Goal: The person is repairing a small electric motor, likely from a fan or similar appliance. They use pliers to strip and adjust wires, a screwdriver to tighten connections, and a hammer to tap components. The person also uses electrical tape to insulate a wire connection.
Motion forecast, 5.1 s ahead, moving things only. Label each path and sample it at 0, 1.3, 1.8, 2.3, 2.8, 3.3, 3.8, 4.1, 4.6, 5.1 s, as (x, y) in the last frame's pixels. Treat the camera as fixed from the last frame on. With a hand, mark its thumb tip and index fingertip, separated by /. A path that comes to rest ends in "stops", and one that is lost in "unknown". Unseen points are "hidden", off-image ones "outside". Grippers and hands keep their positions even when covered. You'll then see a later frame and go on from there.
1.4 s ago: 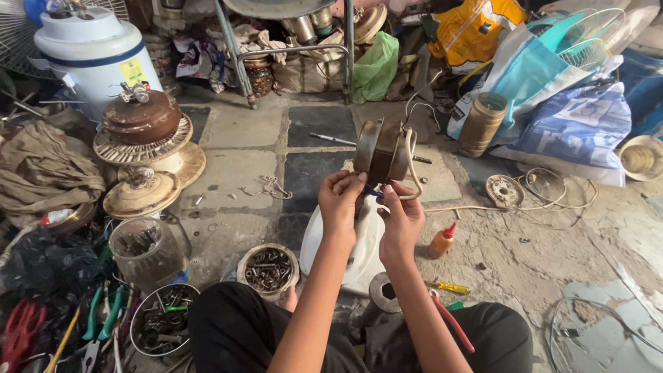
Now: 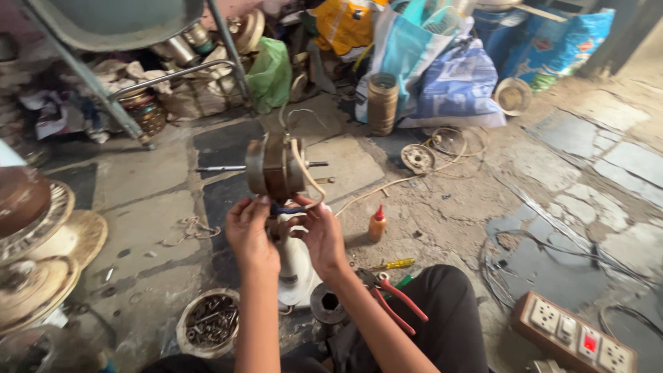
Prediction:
right hand: (322, 206)/(297, 198) (301, 193)/(299, 197) (299, 200)/(301, 199) (300, 196)/(302, 195) stops

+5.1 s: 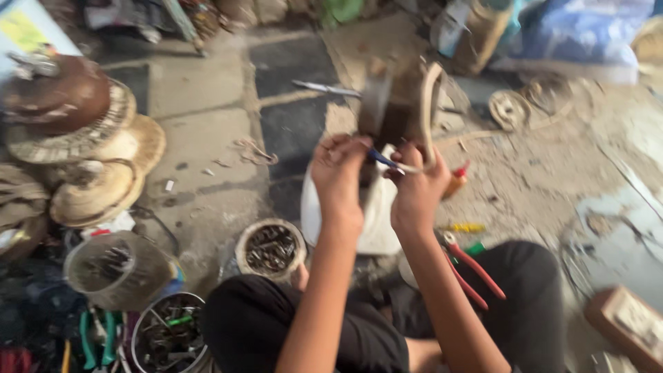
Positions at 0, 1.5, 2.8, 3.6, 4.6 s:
small yellow screwdriver: (465, 227) (454, 167) (456, 165) (455, 153) (462, 154)
left hand: (364, 144)/(348, 136) (398, 163)/(365, 141) (388, 159)/(361, 147) (381, 161)/(361, 154) (374, 144)/(351, 140)
right hand: (410, 143)/(405, 145) (451, 176)/(452, 153) (453, 172)/(455, 151) (452, 164)/(458, 141) (456, 163)/(461, 143)

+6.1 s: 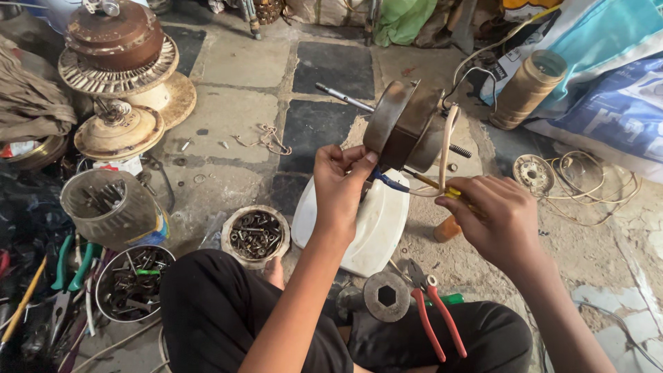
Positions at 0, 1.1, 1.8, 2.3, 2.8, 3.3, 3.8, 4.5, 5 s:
small yellow screwdriver: (445, 190) (457, 197) (425, 188) (441, 199) (432, 190) (447, 202) (432, 192) (439, 195) (439, 206)
left hand: (370, 157)/(345, 154) (371, 157)/(348, 153) (368, 155)/(345, 154) (370, 156)/(348, 153) (371, 157)/(349, 151) (371, 155)/(351, 145) (372, 156)/(355, 143) (371, 157)/(358, 139) (372, 157)/(362, 143)
right hand: (440, 202)/(449, 187) (448, 200)/(462, 180) (435, 204)/(439, 197) (441, 204)/(448, 199) (446, 201)/(451, 193) (435, 211)/(457, 190) (437, 207)/(447, 190) (439, 207)/(453, 195) (436, 217)/(447, 201)

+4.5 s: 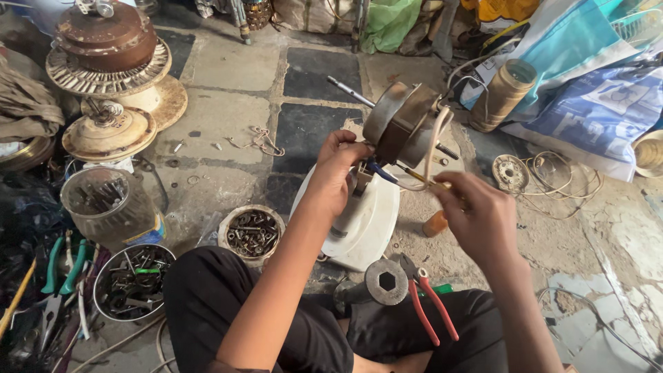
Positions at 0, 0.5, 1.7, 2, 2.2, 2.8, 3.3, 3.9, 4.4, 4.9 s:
small yellow screwdriver: (432, 184) (433, 193) (439, 199) (429, 189) (427, 184) (439, 195) (430, 184) (461, 271) (440, 276) (436, 264)
left hand: (369, 152)/(356, 137) (370, 153)/(360, 140) (370, 154)/(356, 138) (373, 154)/(355, 144) (373, 155)/(355, 143) (373, 156)/(355, 145) (372, 152)/(356, 143) (354, 168)/(346, 163) (293, 299)/(292, 300) outside
right hand: (433, 194)/(445, 183) (430, 203)/(440, 188) (435, 208)/(444, 190) (433, 201)/(442, 188) (430, 206)/(435, 193) (435, 204)/(431, 192) (439, 195)/(442, 185) (468, 274)/(459, 268) (443, 290)/(434, 280) (435, 295)/(435, 289)

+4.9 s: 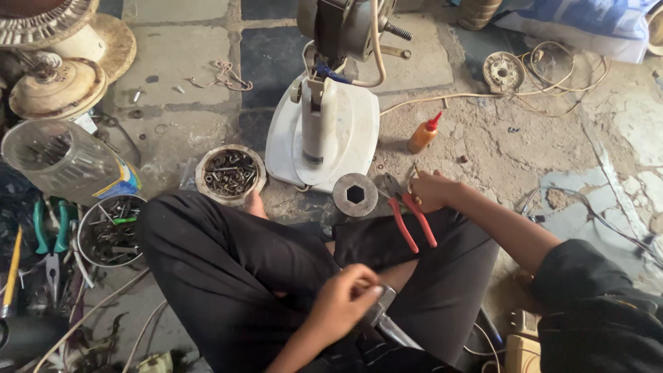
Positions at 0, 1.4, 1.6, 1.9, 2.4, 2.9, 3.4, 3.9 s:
small yellow screwdriver: (414, 176) hidden (396, 169) stops
red-handled pliers: (406, 211) hidden (275, 234) (236, 125) (245, 95) (265, 107) (263, 120) (261, 124)
green-handled screwdriver: hidden (444, 185) (451, 181) (441, 147) (435, 168) (419, 161) (400, 109) (401, 105)
right hand: (416, 207)/(416, 202) (450, 202)/(452, 205) (448, 193)/(441, 194) (440, 163)/(430, 165) (434, 186)/(429, 186) (418, 177)/(417, 176) (411, 133)/(412, 110) (409, 130)/(412, 100)

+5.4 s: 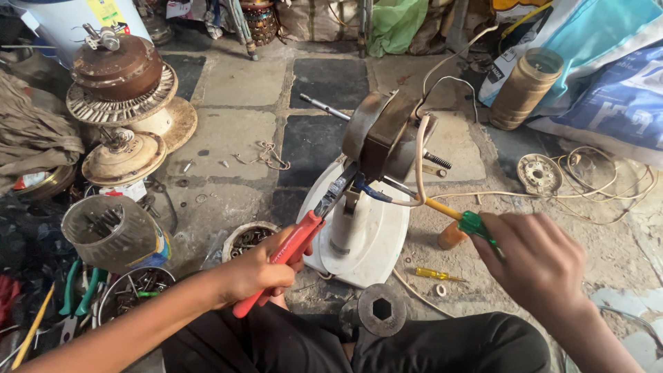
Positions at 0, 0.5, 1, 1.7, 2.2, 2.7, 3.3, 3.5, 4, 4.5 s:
red-handled pliers: (300, 234) (305, 237) (303, 238) (300, 242) (321, 266) (319, 237) (319, 240) (323, 246) (327, 247) (330, 248)
green-handled screwdriver: (466, 221) (463, 221) (453, 229) (462, 232) (510, 260) (467, 210) (507, 372) outside outside outside
left hand: (292, 280)/(313, 243) (294, 285)/(313, 253) (296, 285)/(312, 253) (296, 291)/(313, 259) (316, 255)/(324, 286) (315, 286)/(330, 248) (324, 287)/(331, 252) (326, 293)/(333, 259) (330, 295)/(336, 261) (332, 298)/(335, 266)
right hand: (472, 234)/(482, 215) (468, 237)/(479, 218) (458, 244)/(469, 221) (602, 268)/(551, 265) (611, 294)/(577, 317) (587, 234)/(544, 248) (570, 366)/(553, 365) outside outside outside

